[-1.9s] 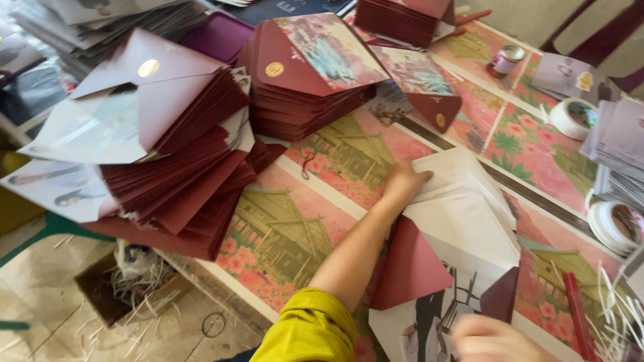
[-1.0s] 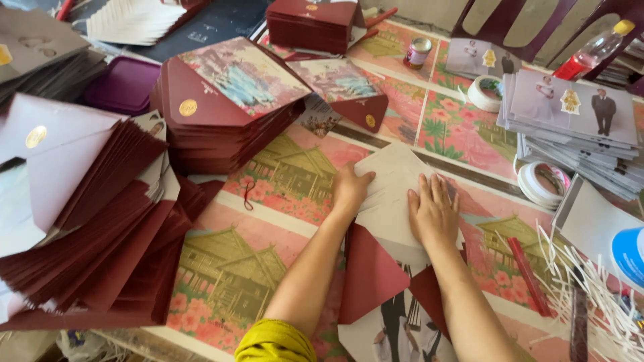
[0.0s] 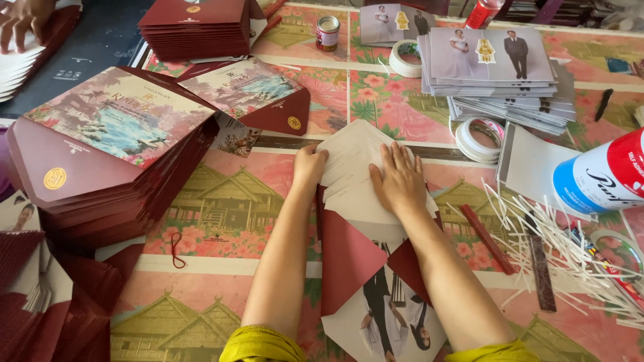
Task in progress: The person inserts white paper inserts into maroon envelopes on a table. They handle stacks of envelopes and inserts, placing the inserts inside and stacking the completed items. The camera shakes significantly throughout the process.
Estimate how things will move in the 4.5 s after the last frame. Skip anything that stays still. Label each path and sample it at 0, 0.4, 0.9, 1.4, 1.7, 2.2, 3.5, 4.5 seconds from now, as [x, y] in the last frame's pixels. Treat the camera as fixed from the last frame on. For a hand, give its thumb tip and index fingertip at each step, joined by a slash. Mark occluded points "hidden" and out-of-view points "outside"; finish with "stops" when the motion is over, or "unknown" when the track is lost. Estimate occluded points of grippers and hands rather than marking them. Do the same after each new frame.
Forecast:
fanned stack of maroon envelopes with white flaps: [374, 229] [376, 227] [378, 232] [377, 237] [378, 237] [378, 241] [376, 245] [375, 236]
left hand: [326, 155]/[326, 151] [327, 152]/[323, 147] [331, 157]/[327, 152] [333, 160]/[327, 154] [332, 158]/[326, 153] [334, 161]/[323, 152] [339, 180]/[325, 159] [420, 302]/[404, 252]
right hand: [371, 166]/[383, 147] [371, 165]/[383, 147] [371, 172]/[383, 154] [371, 175]/[384, 157] [372, 178]/[385, 160] [373, 181]/[382, 166] [374, 190]/[391, 169] [372, 177]/[385, 160]

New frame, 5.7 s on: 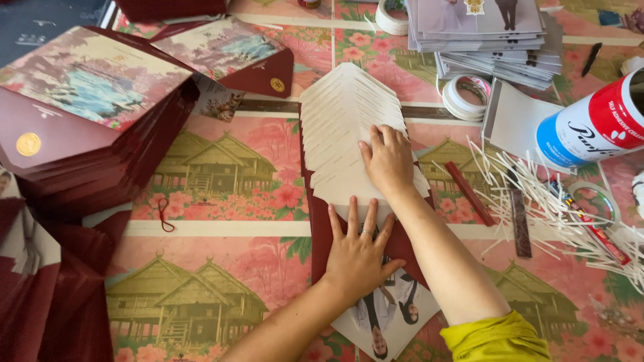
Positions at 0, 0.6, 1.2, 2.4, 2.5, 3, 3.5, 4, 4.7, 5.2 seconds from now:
fanned stack of maroon envelopes with white flaps: [362, 197] [364, 201] [364, 204] [363, 210] stops
left hand: [407, 263]/[393, 216] [408, 271]/[393, 224] [408, 279]/[393, 230] [411, 294]/[395, 243] [411, 295]/[396, 244] [412, 295]/[399, 243] [410, 293]/[396, 242] [413, 295]/[396, 244] [408, 285]/[393, 235] [410, 293]/[394, 241]
right hand: [360, 143]/[372, 127] [360, 148]/[372, 130] [365, 158]/[371, 141] [363, 158]/[373, 142] [363, 159]/[372, 144] [376, 143]/[379, 142] [379, 169]/[378, 157] [376, 172]/[377, 164] [373, 160]/[374, 159] [372, 165]/[375, 158]

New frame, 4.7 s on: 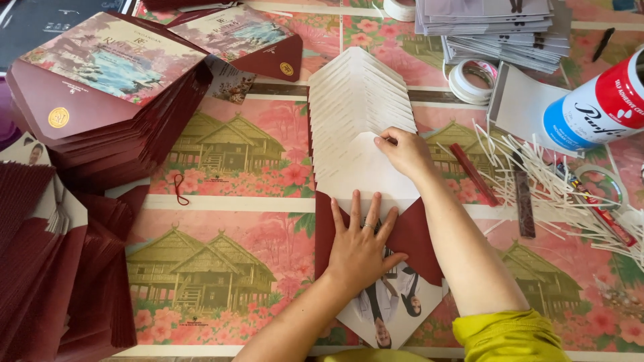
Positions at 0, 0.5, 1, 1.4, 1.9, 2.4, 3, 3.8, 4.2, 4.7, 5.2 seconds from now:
fanned stack of maroon envelopes with white flaps: [368, 189] [369, 190] [373, 192] [373, 192] [374, 197] [375, 200] [375, 199] [372, 197] [376, 196] [375, 201] [374, 202]
flat dark brown stick: [523, 196] [523, 196] [523, 196] [523, 196] [523, 196] [523, 196] [523, 196] [523, 196] [523, 196] [545, 186] [437, 192]
left hand: [409, 258]/[395, 212] [411, 265]/[396, 217] [413, 259]/[395, 217] [354, 251]/[349, 223] [356, 258]/[352, 233] [360, 263]/[354, 239] [365, 246]/[349, 220] [411, 242]/[402, 203] [410, 245]/[401, 204] [407, 247]/[402, 221] [423, 263]/[431, 233]
right hand: [377, 141]/[379, 142] [377, 147]/[380, 141] [416, 194]/[417, 181] [417, 193]/[418, 179] [416, 197]/[417, 182] [414, 200]/[416, 184] [409, 198]/[417, 186] [408, 184]/[408, 173] [436, 184]/[435, 175] [540, 196]/[549, 193] [431, 203]/[428, 183]

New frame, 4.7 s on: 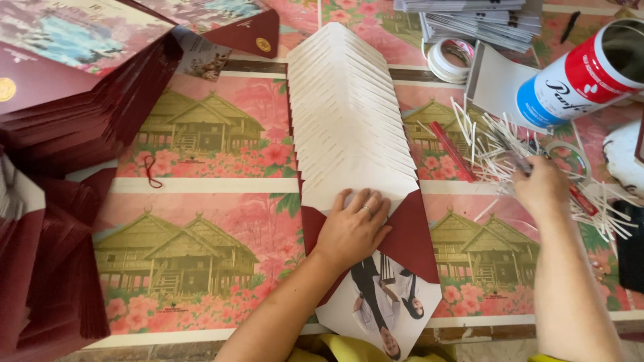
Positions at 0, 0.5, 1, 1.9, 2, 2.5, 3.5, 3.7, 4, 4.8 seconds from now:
fanned stack of maroon envelopes with white flaps: [358, 181] [357, 182] [354, 175] [350, 160] [350, 161] [349, 160] [353, 169] stops
flat dark brown stick: [520, 162] [420, 168] [356, 175] [349, 111] [349, 108] [351, 94] hidden hidden hidden hidden
bunch of white tape backing strips: hidden hidden [323, 183] [308, 115] [328, 91] [325, 88] [409, 200] [411, 164] [399, 88] [380, 72]
left hand: [390, 226]/[385, 200] [406, 241]/[414, 210] [402, 227]/[395, 218] [389, 204]/[379, 169] [389, 203]/[379, 166] [389, 204]/[379, 166] [376, 196]/[361, 161] [376, 193]/[360, 161] [376, 194]/[360, 162] [376, 193]/[361, 156]
right hand: [515, 173]/[523, 171] [413, 181]/[410, 162] [331, 170]/[314, 148] [320, 107]/[301, 92] [328, 85]/[306, 68] [325, 86]/[305, 72] [404, 206]/[390, 175] [394, 173]/[386, 145] [402, 93]/[396, 74] [375, 70]/[372, 63]

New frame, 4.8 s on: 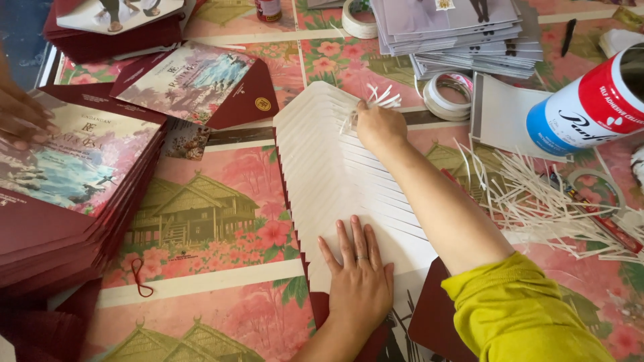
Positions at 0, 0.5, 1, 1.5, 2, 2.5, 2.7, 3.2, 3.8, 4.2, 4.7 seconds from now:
fanned stack of maroon envelopes with white flaps: [360, 236] [364, 236] [365, 237] [357, 232] [360, 235] [362, 236] [366, 242] [358, 225] [402, 301] [389, 307] [395, 319]
flat dark brown stick: hidden hidden [554, 186] [558, 197] [562, 207] [567, 218] stops
bunch of white tape backing strips: [372, 104] [527, 42] [533, 170] [554, 191] stops
left hand: [391, 263]/[367, 224] [392, 263]/[369, 226] [393, 263]/[371, 226] [390, 264]/[365, 226] [389, 265]/[366, 227] [388, 266]/[385, 229] [393, 271]/[387, 232] [393, 270]/[389, 230] [365, 337]/[401, 330] [372, 301]/[392, 291] outside/[326, 350]
right hand: [368, 116]/[364, 106] [538, 74]/[541, 29] [550, 195]/[569, 170] [357, 112]/[343, 87] [517, 181]/[523, 147] [460, 170]/[458, 150] [402, 123]/[406, 107] [370, 119]/[368, 105] [542, 298]/[568, 268] outside outside/[376, 355]

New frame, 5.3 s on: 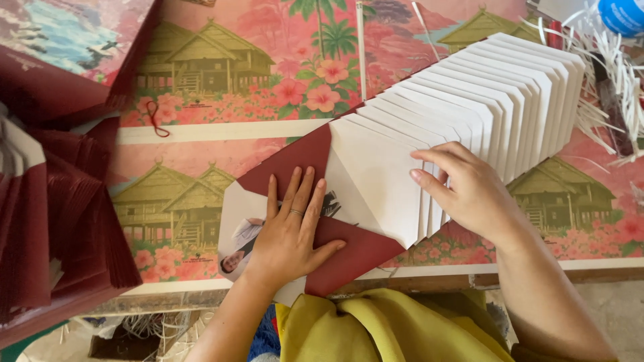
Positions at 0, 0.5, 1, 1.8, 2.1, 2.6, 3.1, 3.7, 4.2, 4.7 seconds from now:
left hand: [347, 241]/[324, 182] [348, 249]/[321, 182] [350, 240]/[322, 178] [348, 183]/[367, 166] [351, 179]/[355, 179] [330, 174]/[347, 169] [371, 176]/[365, 163] [329, 165]/[344, 162] [379, 172]/[382, 150] [386, 172]/[381, 157]
right hand: [419, 174]/[415, 150] [418, 173]/[426, 142] [373, 187]/[353, 159] [394, 214]/[380, 203] [426, 159]/[423, 145] [367, 182]/[350, 158] [436, 161]/[432, 146] [374, 167]/[358, 142] [443, 165]/[434, 148] [450, 144]/[446, 124]

